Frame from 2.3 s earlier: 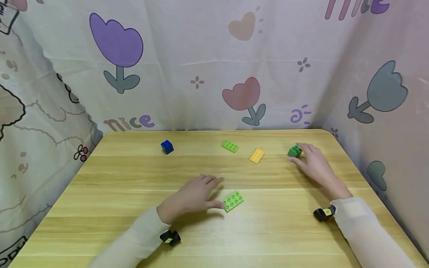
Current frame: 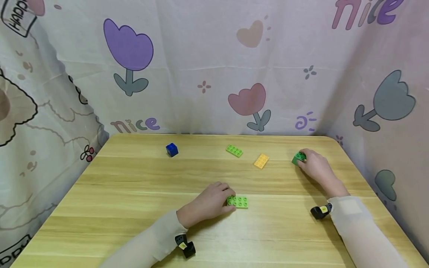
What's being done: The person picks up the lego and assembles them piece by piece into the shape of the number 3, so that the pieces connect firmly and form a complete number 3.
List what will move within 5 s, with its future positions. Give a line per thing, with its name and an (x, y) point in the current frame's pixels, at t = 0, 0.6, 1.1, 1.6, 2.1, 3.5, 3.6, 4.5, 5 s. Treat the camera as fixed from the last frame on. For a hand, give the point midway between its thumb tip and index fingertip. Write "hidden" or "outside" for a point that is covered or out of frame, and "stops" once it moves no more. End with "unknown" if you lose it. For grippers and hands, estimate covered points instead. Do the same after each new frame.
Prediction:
green square lego brick: (299, 159) (299, 158) (298, 158) (292, 158) (283, 162) (258, 178) (257, 179) (246, 194) (244, 195)
right hand: (297, 156) (297, 157) (295, 156) (290, 156) (279, 161) (252, 179) (251, 180) (240, 195) (238, 197)

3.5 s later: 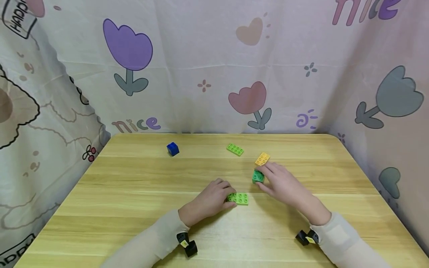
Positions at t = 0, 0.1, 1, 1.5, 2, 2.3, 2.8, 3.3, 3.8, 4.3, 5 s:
green square lego brick: (258, 176) (257, 177) (247, 192) (245, 194) (243, 194) stops
right hand: (252, 177) (251, 179) (241, 194) (239, 195) stops

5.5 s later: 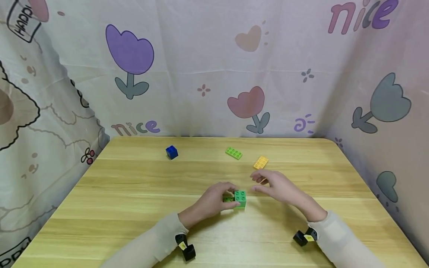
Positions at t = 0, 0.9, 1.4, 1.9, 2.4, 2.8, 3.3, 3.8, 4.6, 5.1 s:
yellow flat lego plate: (261, 163) (260, 165) (260, 165) (260, 167) (260, 167) (260, 168) (260, 170) (257, 174) (245, 190) (241, 195)
right hand: (247, 184) (256, 170) (255, 167) (255, 169) (257, 168) (259, 170) (259, 173) (255, 177) (244, 194) (238, 198)

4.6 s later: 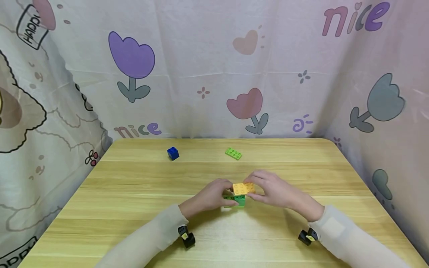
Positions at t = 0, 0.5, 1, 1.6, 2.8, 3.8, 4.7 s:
yellow flat lego plate: (243, 188) (240, 193) (237, 192) stops
right hand: (243, 192) (238, 196) (234, 196) (233, 197) (235, 197) (236, 197) (235, 189)

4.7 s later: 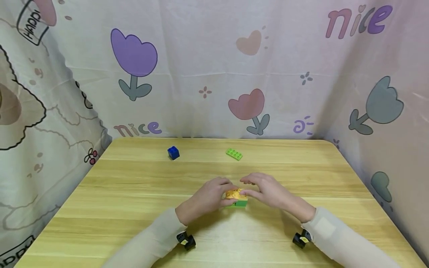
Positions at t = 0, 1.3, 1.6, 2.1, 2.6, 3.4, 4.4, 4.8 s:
blue square lego brick: (174, 153) (174, 153) (174, 153) (174, 153) (174, 153) (175, 151) (182, 152) (192, 154)
left hand: (234, 198) (214, 175) (206, 169) (193, 159) (181, 151) (170, 150) (177, 150) (188, 152)
right hand: (237, 189) (238, 197) stops

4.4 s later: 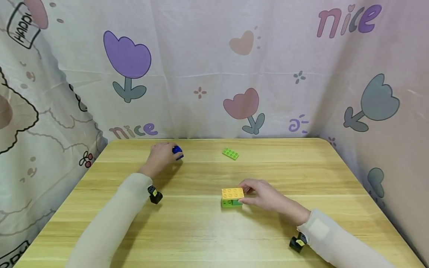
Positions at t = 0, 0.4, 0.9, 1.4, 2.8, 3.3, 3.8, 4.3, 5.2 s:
blue square lego brick: (177, 153) (187, 155) (200, 159) (213, 166) (235, 186) (238, 187) stops
left hand: (173, 151) (184, 153) (199, 158) (212, 166) (235, 188) (237, 190) stops

